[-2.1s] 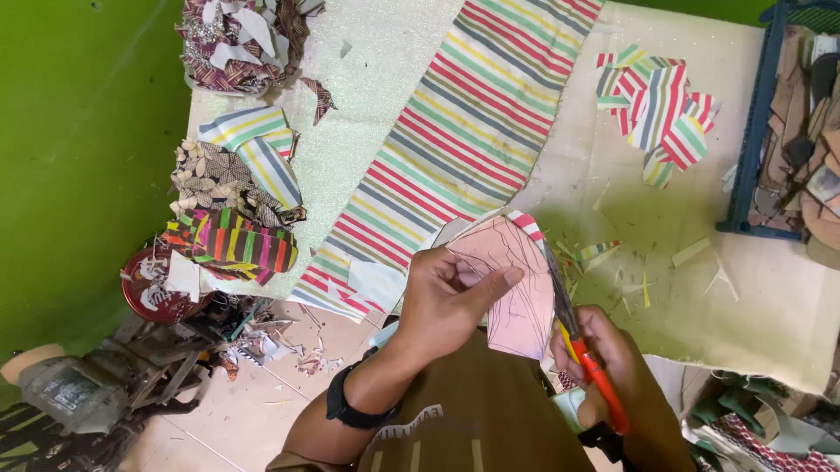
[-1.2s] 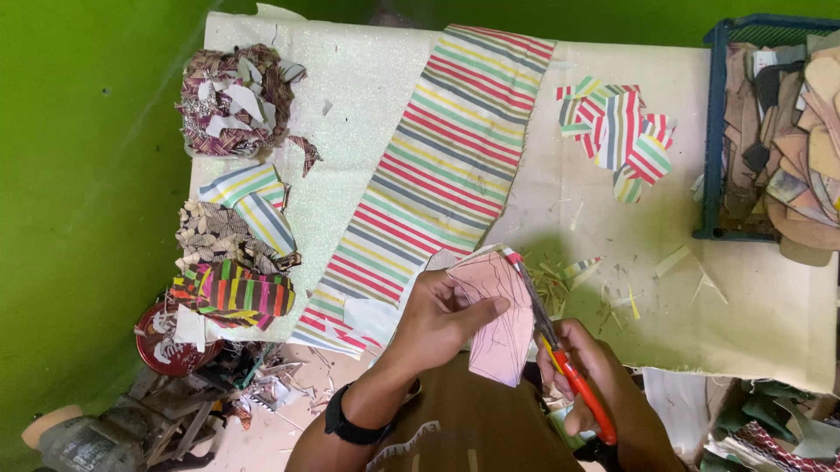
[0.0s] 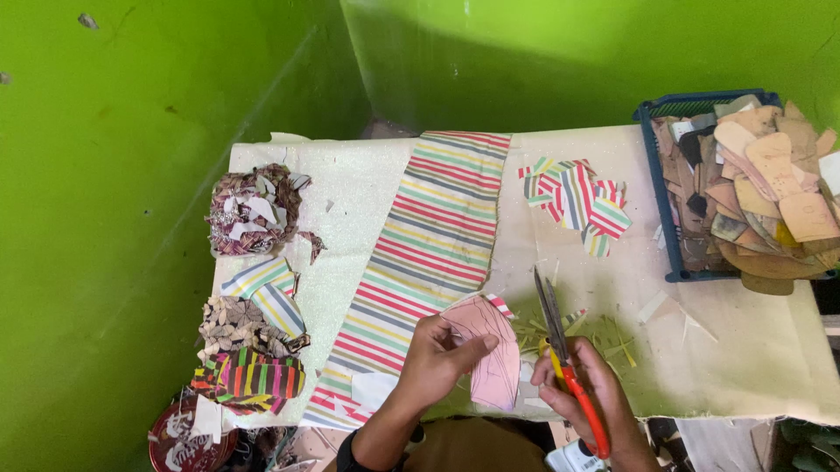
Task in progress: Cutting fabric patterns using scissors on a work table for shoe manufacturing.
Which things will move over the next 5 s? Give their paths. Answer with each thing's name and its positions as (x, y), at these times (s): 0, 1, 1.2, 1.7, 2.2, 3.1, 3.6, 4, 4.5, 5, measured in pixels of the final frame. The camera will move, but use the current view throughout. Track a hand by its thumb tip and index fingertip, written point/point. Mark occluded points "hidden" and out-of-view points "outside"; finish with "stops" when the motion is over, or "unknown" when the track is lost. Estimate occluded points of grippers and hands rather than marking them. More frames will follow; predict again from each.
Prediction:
scissors with red and yellow handles: (563, 359) (542, 365) (546, 387) (530, 379) (518, 355) (510, 350) (510, 350) (510, 351) (508, 349) (537, 340)
pink pattern template: (491, 349) (475, 353) (463, 345) (469, 349) (467, 342) (462, 338) (462, 340) stops
small curved striped fabric piece: (500, 307) (487, 314) (474, 307) (482, 310) hidden hidden hidden hidden hidden hidden
left hand: (492, 342)/(491, 337) (472, 326)/(479, 325) (458, 318)/(465, 315) (467, 321)/(473, 315) (465, 314)/(472, 305) (461, 308)/(469, 306) (463, 311)/(471, 308) (465, 315)/(473, 311) (468, 322)/(475, 319) (461, 322)/(464, 314)
right hand: (542, 391)/(548, 362) (531, 400)/(537, 367) (550, 435)/(549, 391) (531, 418)/(529, 387) (517, 390)/(510, 363) (501, 390)/(508, 364) (505, 396)/(507, 356) (504, 407)/(507, 355) (515, 407)/(505, 361) (527, 392)/(531, 345)

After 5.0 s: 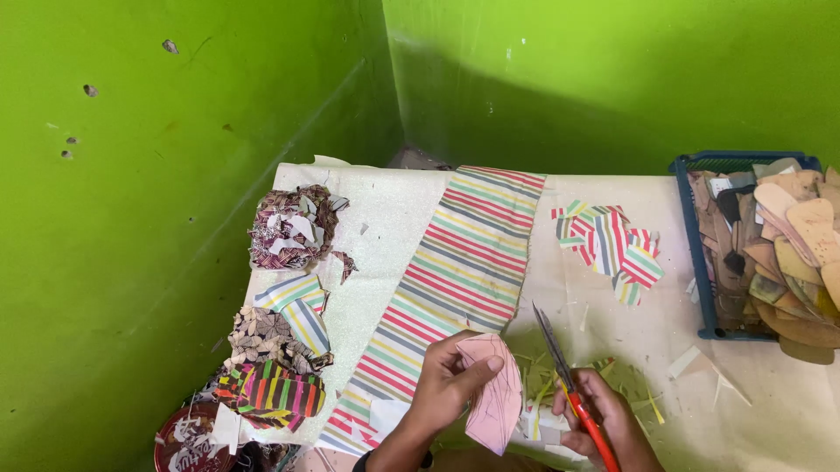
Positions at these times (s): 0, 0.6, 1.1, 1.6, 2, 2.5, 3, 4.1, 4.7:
scissors with red and yellow handles: (568, 384) (575, 356) (571, 360) (566, 352) stops
pink pattern template: (496, 388) (487, 383) (497, 379) (540, 371) (562, 350) (613, 313) (600, 291) (457, 443) (436, 451)
small curved striped fabric piece: hidden hidden (510, 355) (543, 344) (573, 339) (608, 305) (596, 235) (616, 219) (616, 219)
left hand: (497, 363)/(500, 355) (482, 353)/(478, 326) (518, 379)/(485, 326) (540, 348)/(535, 334) (547, 315)/(562, 311) (598, 286)/(597, 279) (575, 276)/(574, 265) (421, 469)/(427, 452) outside/(407, 470)
right hand: (558, 440)/(561, 389) (574, 382)/(593, 367) (577, 389)/(595, 369) (569, 415)/(570, 400) (603, 394)/(591, 387) (653, 331)/(633, 336) (613, 260)/(615, 260) (503, 417)/(496, 417) (476, 433)/(472, 432)

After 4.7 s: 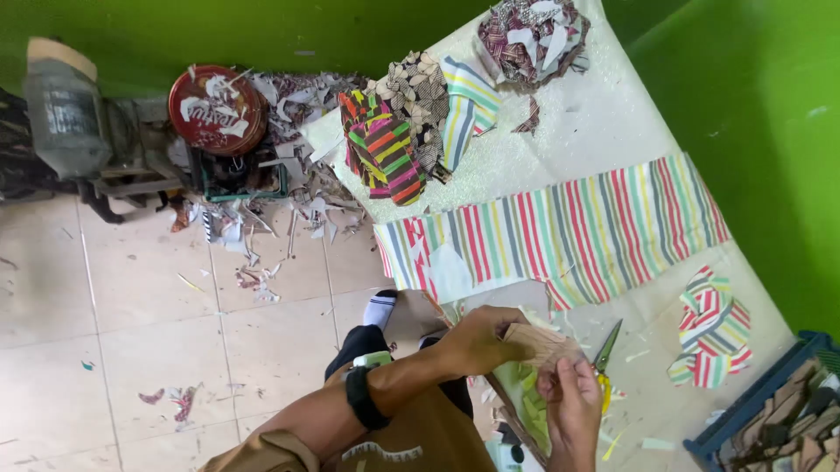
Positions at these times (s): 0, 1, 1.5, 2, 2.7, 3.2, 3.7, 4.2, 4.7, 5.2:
scissors with red and yellow handles: (600, 368) (600, 368) (600, 368) (600, 368) (600, 368) (600, 368) (600, 368) (600, 368) (624, 372) (616, 370)
pink pattern template: (542, 345) (661, 359) (662, 366) (631, 314) (547, 264) stops
long striped fabric strip: (564, 236) (564, 236) (564, 236) (564, 236) (564, 236) (564, 236) (564, 236) (564, 236) (608, 234) (605, 231)
left hand: (528, 354)/(532, 339) (521, 270)/(503, 252) (493, 250)/(490, 250) (512, 256)/(508, 260) (515, 270)/(519, 263) (530, 276)/(528, 255) (532, 259)/(523, 268) stops
right hand: (564, 360)/(558, 356) (688, 394)/(676, 385) (686, 397)/(671, 396) (658, 329)/(646, 327) (580, 268)/(574, 274) (576, 257)/(569, 263) (569, 264)/(569, 270) (608, 278)/(609, 270) (619, 391)/(640, 388) (604, 394)/(631, 399)

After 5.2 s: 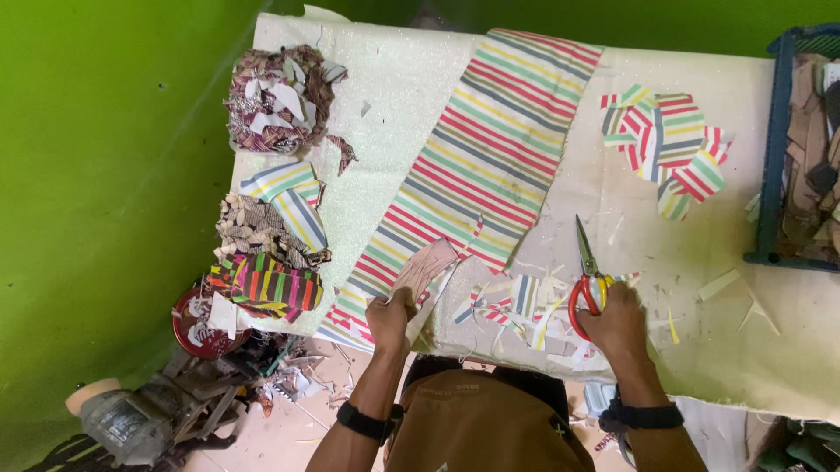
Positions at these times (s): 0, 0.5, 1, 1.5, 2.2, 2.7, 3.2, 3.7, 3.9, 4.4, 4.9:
scissors with red and yellow handles: (591, 273) (536, 342) (496, 304) (487, 283) (487, 280) (479, 268) (488, 276) (481, 272) stops
right hand: (584, 311)/(610, 295) (557, 377)/(540, 352) (509, 323)/(496, 314) (495, 301)/(484, 289) (501, 311)/(489, 302) (489, 289)/(484, 286) (499, 298)/(490, 286) (506, 285)/(486, 295) (498, 281)/(482, 292) (487, 288)/(475, 295) (495, 289)/(474, 296)

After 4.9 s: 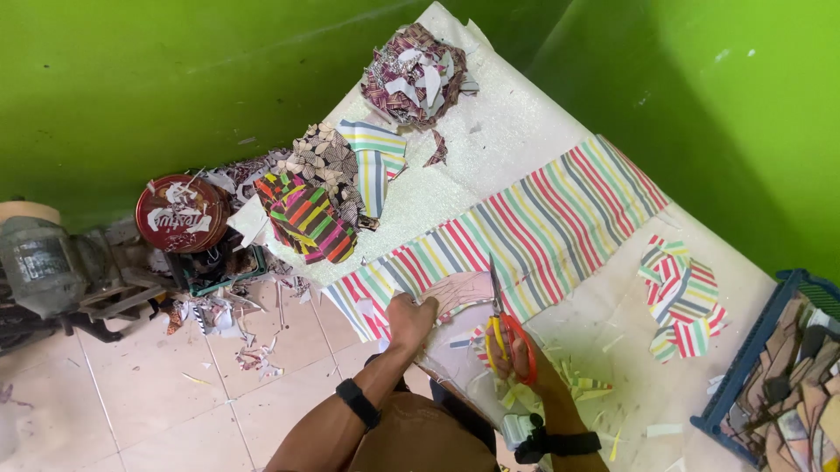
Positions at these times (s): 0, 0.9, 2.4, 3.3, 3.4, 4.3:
scissors with red and yellow handles: (500, 313) (494, 306) (522, 261) (503, 254) (509, 261) (566, 286)
long striped fabric strip: (521, 239) (514, 233) (534, 224) (550, 230) (551, 232) (571, 220)
left hand: (429, 300)/(422, 310) (426, 295)/(416, 306) (444, 300)/(436, 313) (458, 282)/(458, 283) (462, 280)/(460, 279) (479, 293)/(474, 287)
right hand: (522, 339)/(487, 333) (508, 330)/(488, 328) (498, 283)/(512, 276) (487, 279)/(497, 270) (499, 285)/(502, 278) (581, 301)/(580, 307)

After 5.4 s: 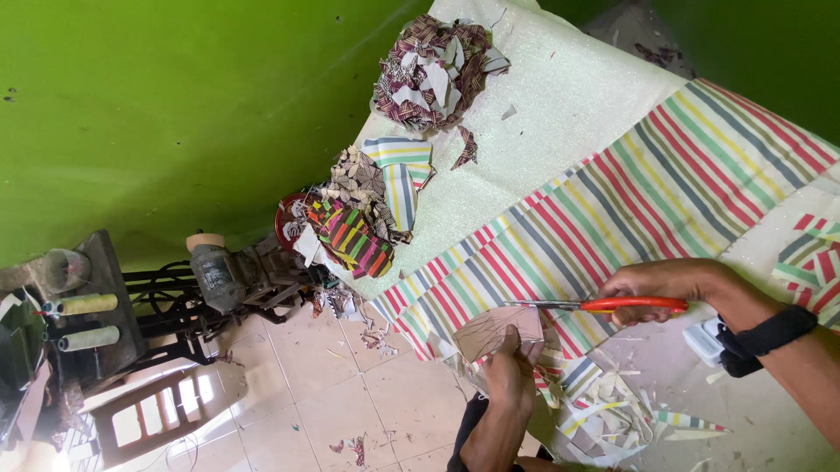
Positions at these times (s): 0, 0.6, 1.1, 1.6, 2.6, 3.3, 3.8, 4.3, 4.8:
scissors with red and yellow handles: (587, 305) (573, 301) (566, 299) (556, 296) (528, 300) (579, 289) (551, 282) (535, 291) (590, 292)
pink pattern template: (499, 332) (503, 331) (508, 334) (511, 341) (514, 344) (517, 342) (527, 333) (518, 337) (522, 342)
long striped fabric strip: (610, 223) (606, 226) (601, 226) (587, 220) (597, 212) (599, 229) (574, 238) (552, 263) (547, 255)
left hand: (509, 329)/(510, 318) (513, 330)/(517, 322) (518, 332)/(522, 324) (523, 338)/(532, 333) (525, 341)/(535, 333) (528, 339)/(535, 331) (533, 334)/(541, 330) (491, 344)/(496, 330) (498, 347)/(500, 334)
right hand: (607, 314)/(619, 320) (599, 324)/(599, 314) (592, 315)/(594, 311) (581, 306)/(583, 304) (551, 307)/(560, 302) (590, 334)/(581, 302) (552, 322)/(561, 291) (543, 330)/(546, 307) (605, 295)/(601, 290)

